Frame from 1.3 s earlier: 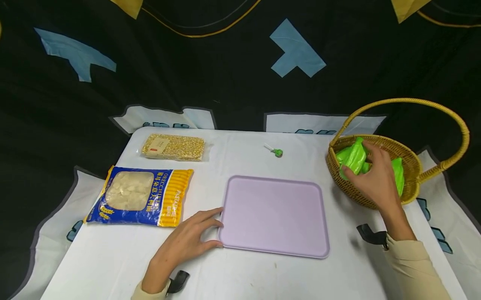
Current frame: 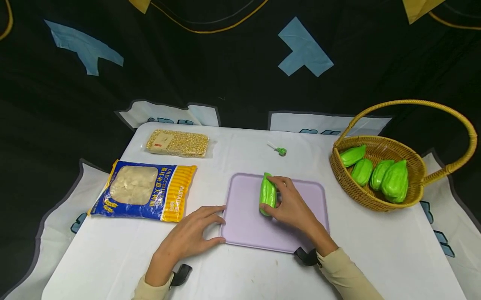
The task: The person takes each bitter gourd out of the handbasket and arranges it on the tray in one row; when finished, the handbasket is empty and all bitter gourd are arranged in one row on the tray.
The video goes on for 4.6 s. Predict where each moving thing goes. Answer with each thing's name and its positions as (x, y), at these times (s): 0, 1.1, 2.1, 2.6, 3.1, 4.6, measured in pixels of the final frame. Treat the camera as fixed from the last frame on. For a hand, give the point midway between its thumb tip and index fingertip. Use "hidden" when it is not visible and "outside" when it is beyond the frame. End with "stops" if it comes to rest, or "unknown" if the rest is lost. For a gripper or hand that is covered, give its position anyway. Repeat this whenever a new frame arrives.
green bitter gourd: (268, 195) (239, 194) stops
right hand: (258, 190) (229, 187) (274, 181) (314, 170) (351, 168) (390, 170)

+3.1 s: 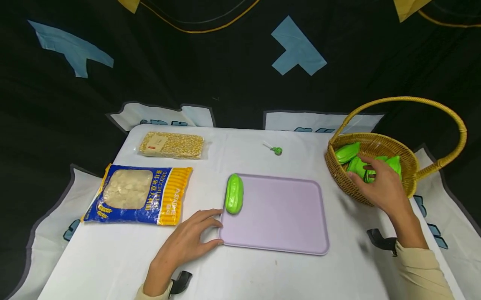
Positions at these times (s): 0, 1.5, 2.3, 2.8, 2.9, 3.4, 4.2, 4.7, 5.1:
green bitter gourd: (393, 167) (389, 172) (390, 164) (372, 166) (367, 166) (338, 175) (289, 197) (269, 198) (258, 197)
right hand: (346, 165) (384, 166) (383, 161) (365, 162) (359, 164) (332, 174) (282, 192) (263, 194) (252, 191)

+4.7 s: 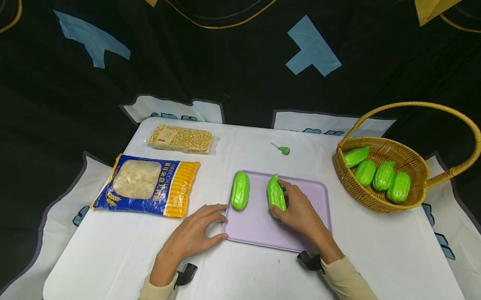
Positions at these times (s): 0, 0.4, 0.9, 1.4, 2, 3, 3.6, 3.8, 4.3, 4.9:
green bitter gourd: (276, 197) (265, 195) (259, 193) stops
right hand: (269, 192) (258, 189) (252, 188) (250, 188) (263, 184) (321, 162) (343, 154) stops

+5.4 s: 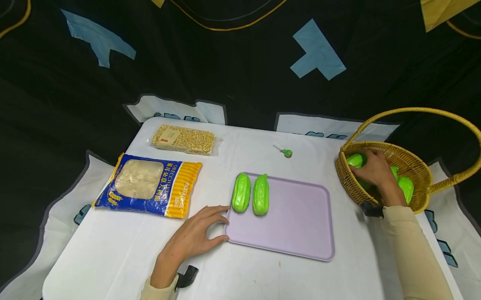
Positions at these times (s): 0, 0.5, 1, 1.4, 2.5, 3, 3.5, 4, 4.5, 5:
green bitter gourd: (357, 161) (361, 161) (364, 160) (368, 160) (333, 172) (306, 185) (290, 194) (279, 198) (274, 199) (275, 199)
right hand: (347, 157) (350, 160) (353, 160) (356, 160) (321, 178) (297, 190) (280, 199) (269, 204) stops

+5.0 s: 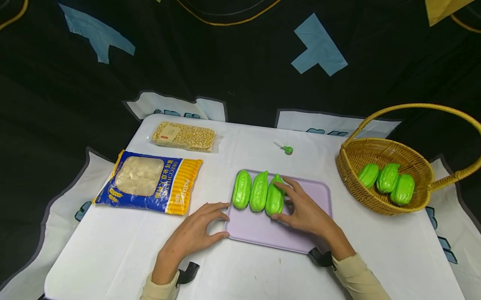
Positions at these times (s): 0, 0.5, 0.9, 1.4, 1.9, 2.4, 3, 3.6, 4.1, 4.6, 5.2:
green bitter gourd: (368, 176) (368, 176) (368, 176) (368, 176) (368, 176) (368, 174) (366, 171) (364, 169) (367, 165) (372, 160) (366, 161)
right hand: (268, 198) (282, 189) (304, 177) (337, 169) (350, 170) (357, 169) (356, 168) (354, 169) (357, 165) (362, 159) (356, 163)

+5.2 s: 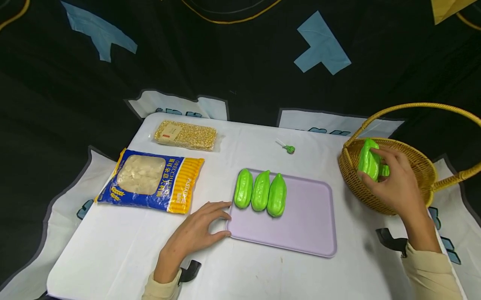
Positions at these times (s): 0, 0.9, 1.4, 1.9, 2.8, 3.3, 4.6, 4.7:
green bitter gourd: (369, 161) (336, 184) (317, 193) (304, 199) (294, 201) stops
right hand: (359, 162) (326, 187) (307, 194) (295, 198) (284, 201) (284, 200) (347, 177) (355, 175)

